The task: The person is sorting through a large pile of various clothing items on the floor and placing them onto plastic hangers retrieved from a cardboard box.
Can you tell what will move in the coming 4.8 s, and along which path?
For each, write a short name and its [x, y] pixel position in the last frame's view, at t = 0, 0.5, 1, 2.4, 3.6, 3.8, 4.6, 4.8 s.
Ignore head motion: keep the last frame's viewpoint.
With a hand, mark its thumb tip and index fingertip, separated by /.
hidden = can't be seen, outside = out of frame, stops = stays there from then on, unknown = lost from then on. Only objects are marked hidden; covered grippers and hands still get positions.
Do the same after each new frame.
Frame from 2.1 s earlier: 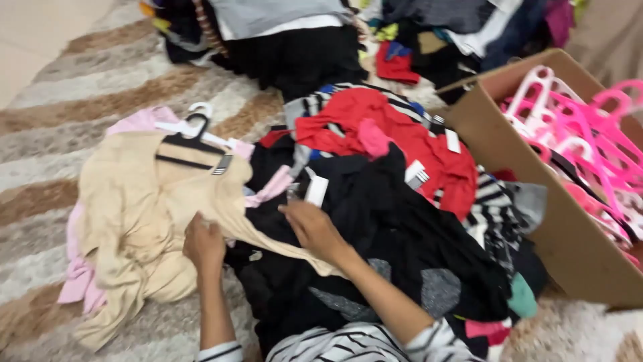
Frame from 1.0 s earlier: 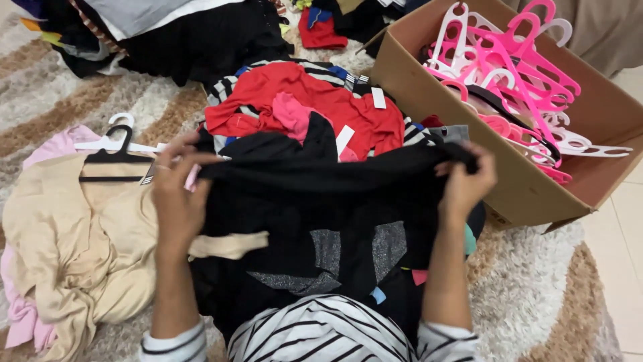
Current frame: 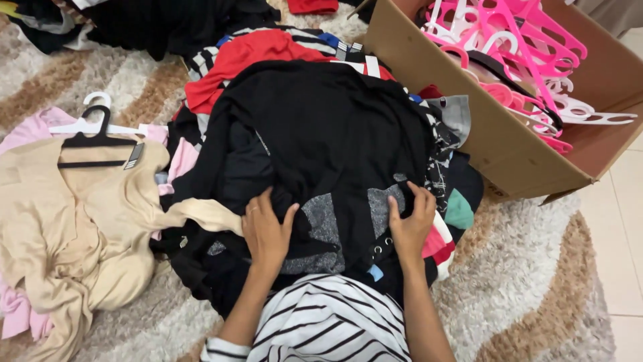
black sweater with gray stripes: [321, 166] [333, 164] [333, 157] [331, 268] [310, 161] [313, 161] [294, 213] [299, 218]
left hand: [295, 205]/[268, 189] [291, 185]/[282, 181] [303, 198]/[301, 192] [304, 218]/[337, 184] [265, 146]/[234, 146] [261, 155]/[240, 130] [136, 218]/[129, 199] [183, 239]/[172, 223]
right hand: [391, 199]/[408, 184] [465, 189]/[472, 194] [411, 191]/[414, 186] [365, 301]/[356, 271] [382, 152]/[385, 136] [374, 169]/[378, 152] [455, 177]/[467, 158] [475, 180]/[492, 174]

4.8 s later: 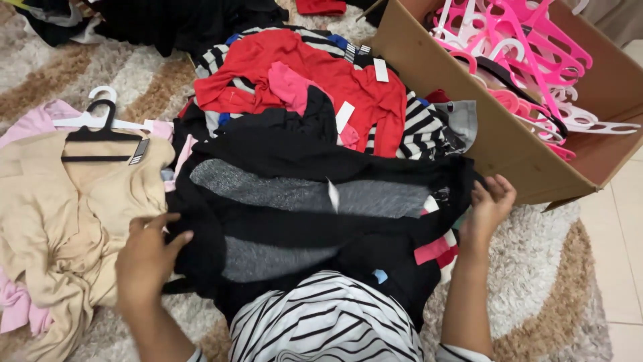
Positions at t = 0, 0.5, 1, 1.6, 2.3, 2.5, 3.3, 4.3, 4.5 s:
black sweater with gray stripes: [306, 216] [304, 216] [321, 178] [330, 197] [342, 184] stops
white plastic hanger: hidden hidden hidden hidden hidden [560, 98] outside [596, 101] [595, 125]
left hand: [190, 234]/[178, 218] [242, 153]/[243, 149] [241, 86]/[230, 76] [282, 147]/[271, 130] [309, 136]/[317, 133] [335, 143]/[347, 139] [339, 144]/[352, 142] [348, 150]/[362, 146] [351, 148]/[366, 146]
right hand: [480, 184]/[498, 178] [395, 175]/[393, 172] [423, 112]/[427, 108] [367, 167]/[384, 139] [485, 81]/[484, 81] [489, 82]/[489, 80] [566, 60]/[557, 63] [550, 105]/[561, 84] [525, 100]/[521, 105]

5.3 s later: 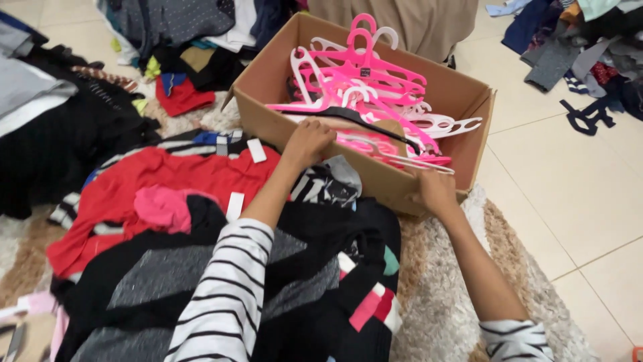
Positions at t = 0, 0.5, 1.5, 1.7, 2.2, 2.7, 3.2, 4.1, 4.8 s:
cardboard box of hangers: [362, 116] [362, 85] [372, 93] [370, 93] [372, 106] [372, 102] [378, 104] stops
pink plastic hanger: [364, 72] [364, 72] [364, 72] [364, 72] [364, 72] [364, 72] [364, 72] [339, 172] [364, 163]
left hand: [317, 157]/[332, 138] [338, 113]/[347, 104] [322, 157]/[326, 157] [326, 153]/[333, 151] [323, 148]/[325, 151] [308, 166]/[303, 160] [303, 152]/[299, 129] [297, 181]/[302, 180] [297, 238]/[310, 226]
right hand: [410, 199]/[407, 173] [425, 148]/[431, 136] [401, 183]/[395, 176] [401, 184]/[395, 175] [394, 175]/[393, 176] [378, 183]/[387, 176] [367, 179]/[377, 179] [330, 203]/[343, 188] [365, 201]/[364, 186]

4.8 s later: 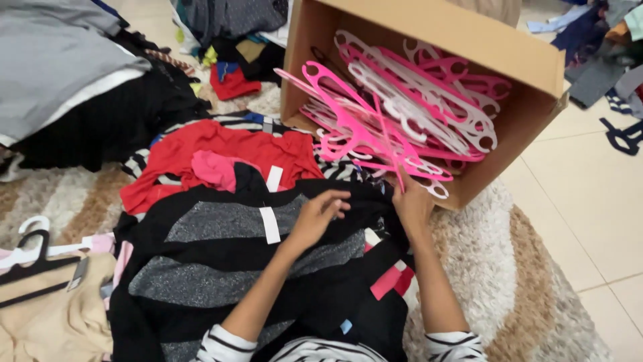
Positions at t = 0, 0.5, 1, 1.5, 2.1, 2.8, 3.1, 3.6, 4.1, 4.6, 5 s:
black sweater with gray stripes: [251, 266] [251, 266] [251, 266] [251, 266] [273, 264] [267, 263] [264, 264] [265, 269] stops
pink plastic hanger: [394, 161] [423, 177] [338, 202] [309, 244] [308, 174] [312, 167] [301, 166] [253, 187] [237, 184] [206, 175] [200, 181]
left hand: [337, 202]/[349, 193] [359, 209]/[366, 198] [337, 210]/[340, 201] [276, 241]/[282, 229] [191, 183]/[190, 182] [181, 177]/[181, 178] [181, 177]/[181, 178] [204, 176]/[203, 179] [208, 190]/[200, 182] [181, 185]/[170, 184] [172, 191]/[163, 188]
right hand: [398, 182]/[399, 169] [426, 200]/[423, 183] [341, 241]/[330, 225] [314, 236]/[320, 228] [311, 169]/[322, 165] [314, 165]/[323, 158] [303, 163]/[310, 156] [250, 187]/[256, 179] [240, 174]/[243, 173] [262, 214]/[267, 203] [294, 211]/[298, 197]

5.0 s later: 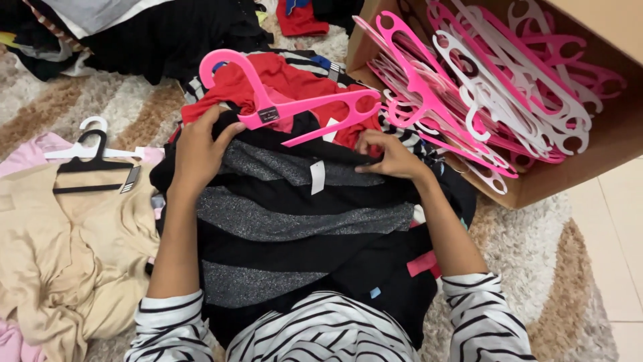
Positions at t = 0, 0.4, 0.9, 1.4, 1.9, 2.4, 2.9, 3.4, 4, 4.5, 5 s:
black sweater with gray stripes: [301, 221] [300, 218] [304, 221] [311, 219] [305, 216] [304, 216] [303, 219] [286, 220] [215, 212] [113, 215] outside
pink plastic hanger: [271, 119] [264, 118] [284, 143] [320, 135] [326, 128] [321, 121] [323, 118] [299, 114] [202, 89] [50, 80] outside
left hand: [246, 123]/[235, 118] [238, 126]/[231, 119] [255, 148]/[251, 136] [276, 135]/[269, 126] [248, 112]/[244, 109] [243, 128]/[232, 119] [243, 121]/[233, 117] [217, 119]/[212, 105] [165, 192]/[160, 177] [101, 230]/[82, 221] outside
right hand: [354, 172]/[362, 159] [376, 172]/[391, 161] [381, 145]/[395, 145] [357, 143]/[364, 141] [365, 143]/[367, 141] [384, 124]/[380, 126] [364, 132]/[382, 122] [369, 131]/[367, 126] [292, 97]/[290, 96] [163, 93]/[162, 97] [76, 115]/[76, 119]

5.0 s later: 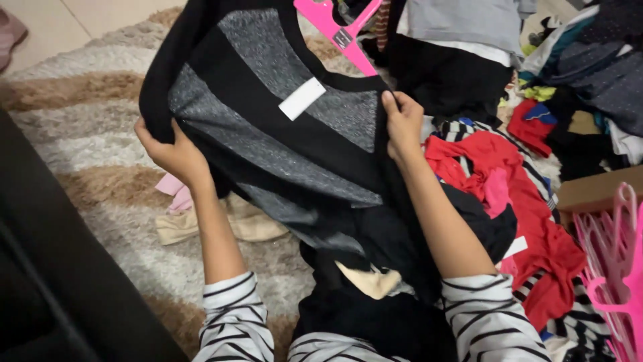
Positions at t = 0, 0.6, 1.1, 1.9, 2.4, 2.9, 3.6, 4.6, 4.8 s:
black sweater with gray stripes: [291, 141] [283, 154] [279, 156] [308, 182] [353, 202] [311, 185] [308, 189] stops
pink plastic hanger: [342, 40] [319, 100] [316, 111] [329, 124] stops
plain black garment: [477, 221] [477, 221] [477, 221] [477, 221] [477, 221] [438, 247] [511, 337] [528, 359] outside
left hand: [173, 119]/[137, 113] [203, 166]/[201, 150] [264, 160]/[267, 147] [390, 209]/[389, 205] [422, 274]/[457, 278] [355, 224]/[372, 198] [477, 324]/[470, 337] [456, 329]/[441, 296] [457, 327]/[450, 325]
right hand: [389, 92]/[385, 94] [351, 128]/[355, 130] [351, 133]/[357, 135] [432, 277]/[459, 262] [437, 335]/[440, 321] [453, 289]/[481, 283] outside/[595, 358] outside outside

